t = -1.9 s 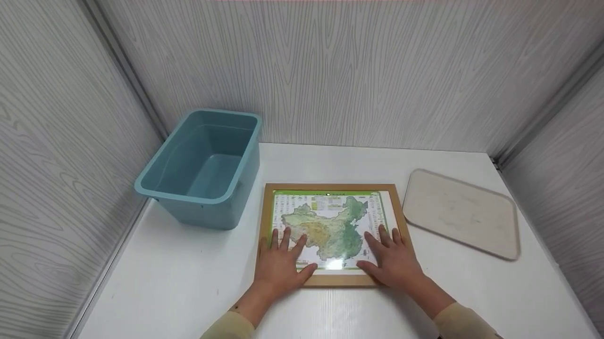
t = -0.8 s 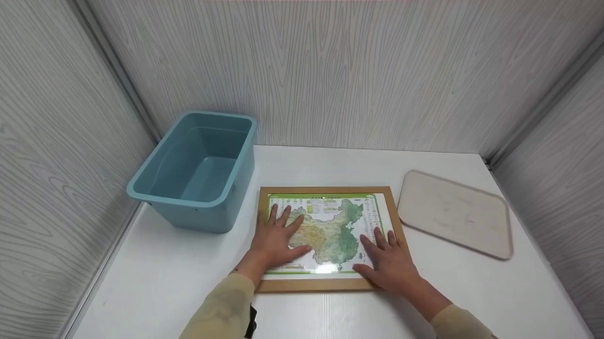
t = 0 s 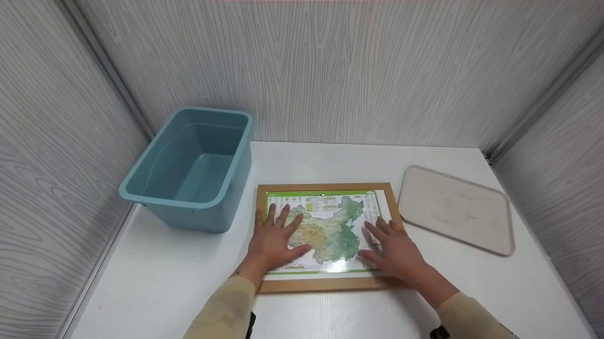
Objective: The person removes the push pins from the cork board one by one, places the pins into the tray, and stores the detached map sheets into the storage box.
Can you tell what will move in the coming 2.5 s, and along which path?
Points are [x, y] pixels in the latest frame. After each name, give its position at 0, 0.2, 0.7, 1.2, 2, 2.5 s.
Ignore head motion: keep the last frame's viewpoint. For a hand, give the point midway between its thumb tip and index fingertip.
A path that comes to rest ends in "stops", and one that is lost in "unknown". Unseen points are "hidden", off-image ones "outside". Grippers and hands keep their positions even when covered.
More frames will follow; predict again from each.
right hand: [358, 232] [353, 217] [334, 192] [323, 185] [318, 188] [317, 190]

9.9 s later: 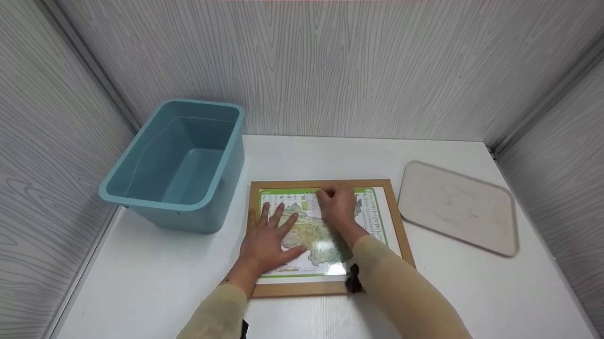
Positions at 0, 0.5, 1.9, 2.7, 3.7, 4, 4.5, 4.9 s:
right hand: [315, 188] [316, 186] [378, 172] [414, 176] [422, 186] stops

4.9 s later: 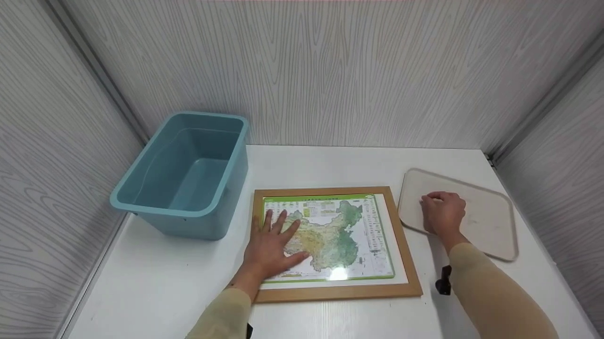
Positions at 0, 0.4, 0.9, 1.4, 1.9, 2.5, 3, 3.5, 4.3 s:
right hand: [422, 193] [422, 189] [410, 182] [386, 185] [368, 193] [360, 200] [358, 202] [359, 202] [363, 195]

